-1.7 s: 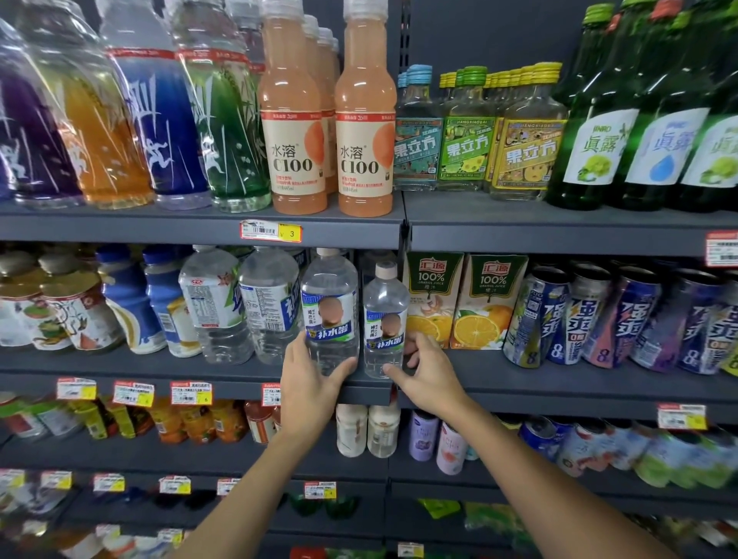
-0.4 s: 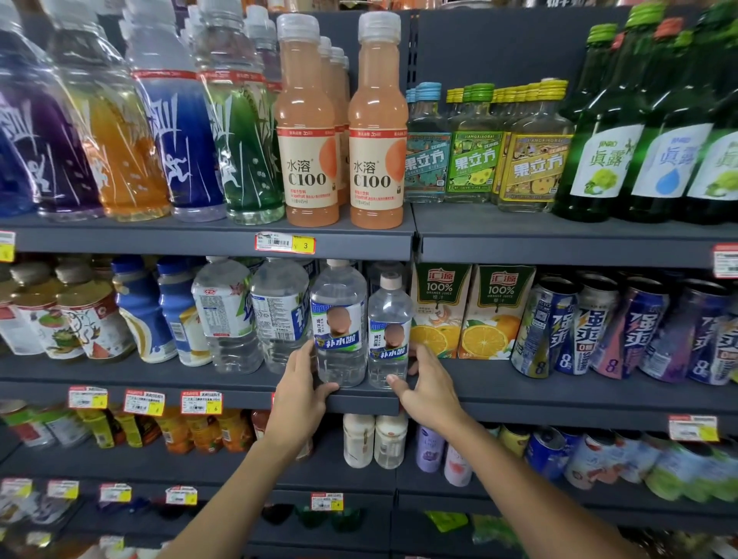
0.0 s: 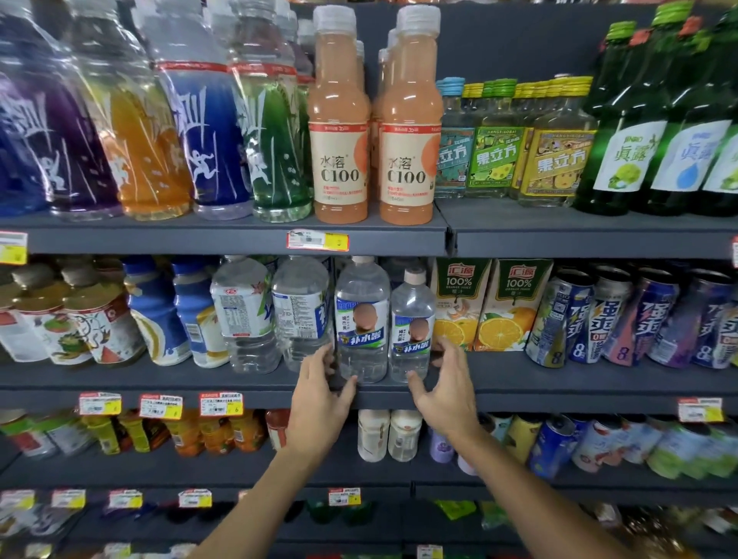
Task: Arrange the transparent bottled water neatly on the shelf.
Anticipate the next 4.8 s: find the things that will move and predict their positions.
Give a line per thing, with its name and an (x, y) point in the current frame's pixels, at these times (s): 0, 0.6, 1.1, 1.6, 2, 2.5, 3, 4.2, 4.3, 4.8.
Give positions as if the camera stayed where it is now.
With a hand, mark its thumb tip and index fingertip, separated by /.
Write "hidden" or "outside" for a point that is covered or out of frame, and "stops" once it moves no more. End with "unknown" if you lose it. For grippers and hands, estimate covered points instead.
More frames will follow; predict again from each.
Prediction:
clear water bottle with green and white label: (246, 313) (246, 313) (245, 312) (246, 312) (239, 312) (239, 313) (230, 317) (219, 324) stops
large clear water bottle with blue label: (303, 312) (303, 312) (304, 313) (305, 314) (303, 318) (302, 318) (293, 321) (288, 318) stops
left hand: (354, 381)/(331, 344) (271, 351)/(219, 345) (273, 345)/(224, 342) (273, 344)/(226, 338) (266, 351)/(218, 345) (270, 351)/(220, 350) (249, 360)/(222, 329) (234, 371)/(222, 341) (232, 371)/(222, 342) (242, 363)/(222, 336)
right hand: (410, 372)/(435, 340) (315, 363)/(352, 359) (279, 361)/(328, 352) (279, 351)/(334, 344) (276, 362)/(328, 355) (274, 354)/(333, 344) (276, 361)/(319, 352) (264, 349)/(317, 338) (264, 349)/(308, 344) (259, 350)/(313, 352)

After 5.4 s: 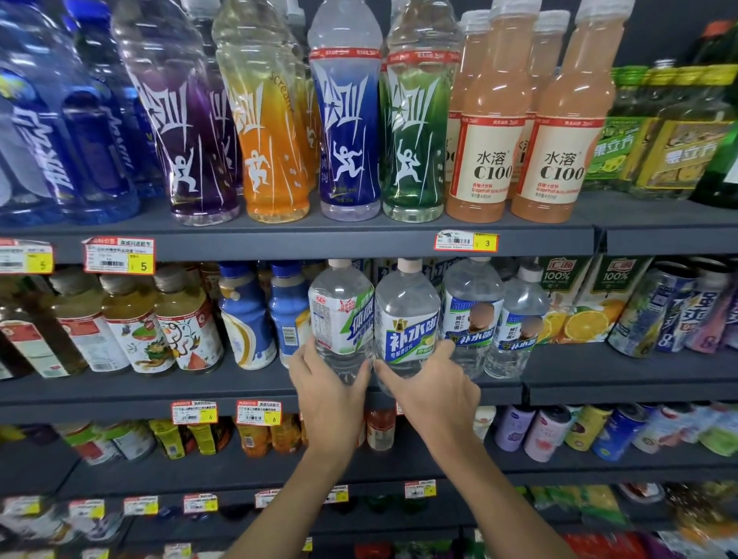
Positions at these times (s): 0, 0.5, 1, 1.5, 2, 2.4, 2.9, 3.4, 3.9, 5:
left hand: (368, 363)/(316, 335) (344, 361)/(326, 336) (388, 383)/(371, 354) (408, 383)/(392, 362) (364, 373)/(354, 360) (355, 354)/(314, 334) (350, 349)/(317, 328) (345, 351)/(322, 330) (358, 358)/(320, 334) (371, 349)/(333, 326)
right hand: (376, 358)/(432, 358) (385, 362)/(432, 358) (389, 371)/(425, 351) (410, 367)/(428, 359) (382, 355)/(428, 340) (379, 343)/(445, 316) (404, 345)/(434, 311) (416, 334)/(432, 342) (397, 356)/(432, 383) (387, 349)/(438, 336)

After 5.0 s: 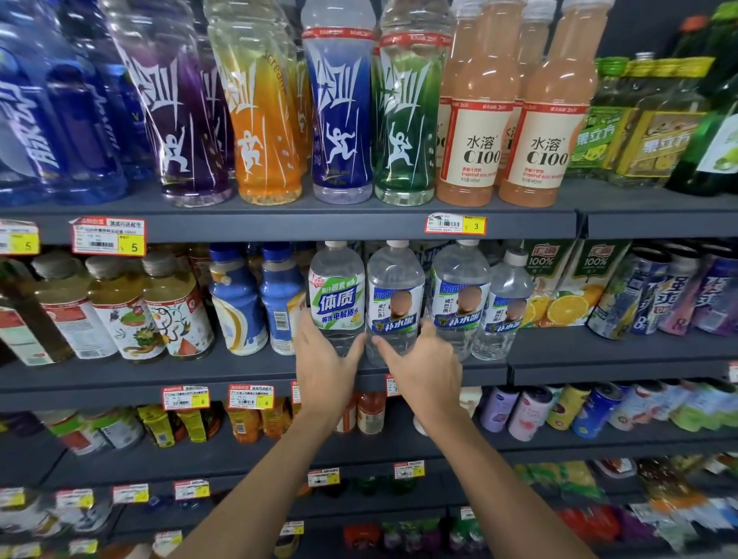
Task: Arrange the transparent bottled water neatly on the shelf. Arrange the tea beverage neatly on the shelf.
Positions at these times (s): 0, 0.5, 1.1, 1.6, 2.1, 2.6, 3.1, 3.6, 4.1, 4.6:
left hand: (363, 333)/(324, 310) (362, 336)/(325, 310) (366, 346)/(318, 310) (368, 348)/(318, 309) (370, 347)/(318, 310) (357, 353)/(321, 317) (357, 353)/(320, 320) (265, 347)/(242, 336) (244, 332)/(211, 314) (248, 327)/(230, 325)
right hand: (378, 332)/(427, 320) (377, 331)/(415, 332) (427, 359)/(435, 362) (377, 348)/(425, 327) (372, 340)/(421, 335) (376, 341)/(423, 329) (380, 341)/(428, 328) (309, 368)/(321, 355) (267, 340)/(307, 323) (267, 334)/(300, 323)

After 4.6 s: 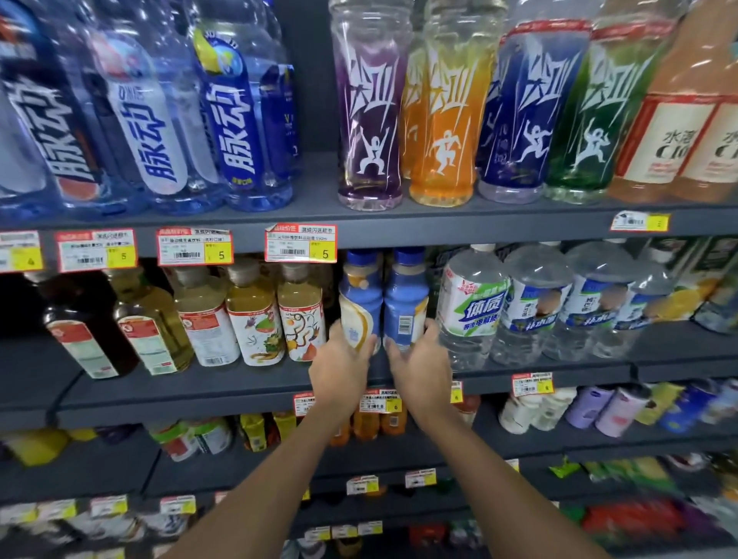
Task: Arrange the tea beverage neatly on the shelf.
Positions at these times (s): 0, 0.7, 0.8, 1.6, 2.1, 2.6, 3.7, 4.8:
left hand: (371, 330)/(347, 328) (372, 357)/(340, 334) (368, 358)/(339, 334) (368, 357)/(338, 349) (373, 361)/(341, 338) (374, 357)/(338, 338) (370, 354)/(342, 344) (370, 355)/(343, 336)
right hand: (392, 337)/(422, 325) (397, 355)/(434, 327) (394, 356)/(425, 327) (393, 363)/(424, 344) (408, 361)/(423, 337) (397, 359)/(430, 340) (395, 360)/(434, 342) (400, 357)/(430, 355)

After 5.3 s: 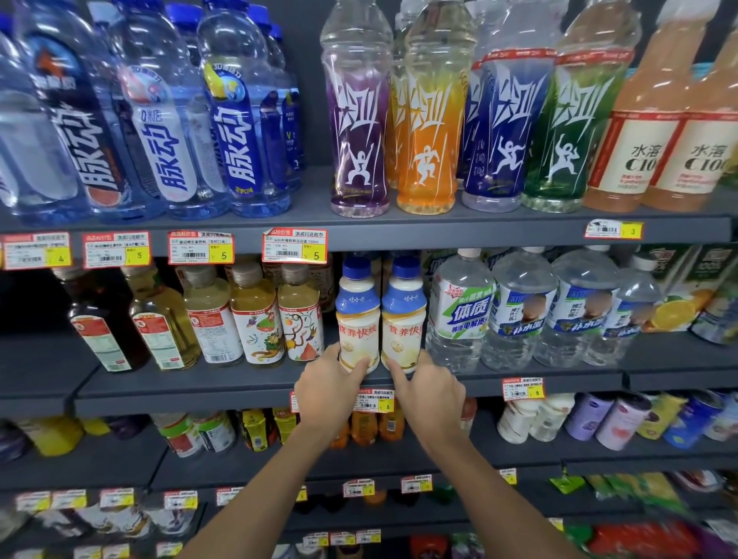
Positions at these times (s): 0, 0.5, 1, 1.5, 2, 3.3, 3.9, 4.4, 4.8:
tea bottle with white and green illustrated label: (256, 313) (256, 313) (256, 313) (262, 314) (262, 315) (254, 328) (259, 325) stops
left hand: (364, 353)/(345, 346) (356, 354)/(334, 339) (256, 345)/(231, 342) (272, 342)/(240, 342) (280, 337)/(239, 340) (259, 360)/(245, 352) (258, 359)/(244, 339) (257, 359)/(244, 353) (270, 355)/(243, 343)
right hand: (391, 357)/(417, 364) (399, 363)/(422, 363) (296, 362)/(322, 347) (281, 344)/(324, 340) (296, 362)/(330, 357) (287, 366)/(319, 347) (312, 360)/(321, 351) (287, 354)/(318, 350) (293, 355)/(325, 352)

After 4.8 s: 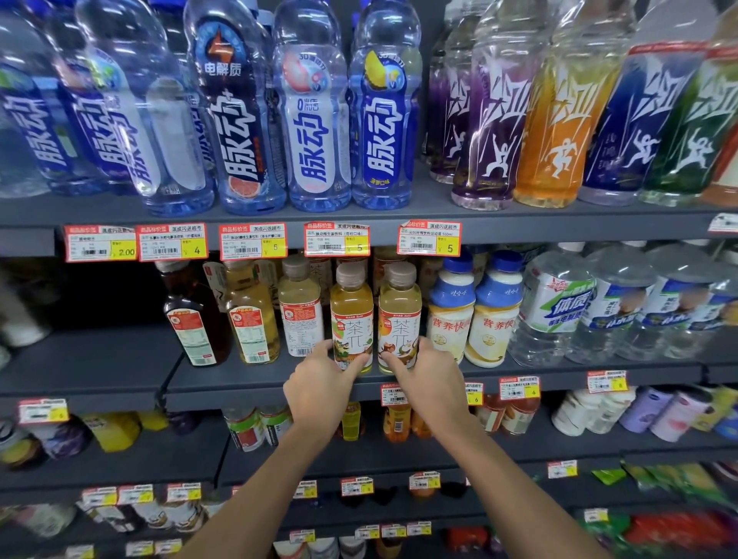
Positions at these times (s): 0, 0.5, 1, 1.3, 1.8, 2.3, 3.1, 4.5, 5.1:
pale tea bottle with red and white label: (301, 308) (301, 308) (301, 308) (301, 308) (301, 308) (301, 308) (301, 308) (295, 323) (292, 324)
golden tea bottle with red and pale green label: (251, 313) (251, 313) (251, 313) (251, 313) (251, 313) (251, 313) (251, 313) (236, 320) (238, 319)
left hand: (367, 348)/(332, 337) (362, 349)/(329, 335) (359, 348)/(329, 333) (357, 349)/(329, 333) (356, 349)/(330, 334) (352, 347)/(326, 333) (261, 339)/(232, 354) (254, 353)/(232, 355) (255, 352)/(230, 356)
right hand: (385, 349)/(411, 346) (401, 350)/(414, 332) (403, 349)/(413, 333) (403, 349)/(412, 330) (394, 345)/(410, 350) (397, 347)/(416, 369) (287, 347)/(317, 349) (270, 350)/(324, 343) (277, 351)/(316, 328)

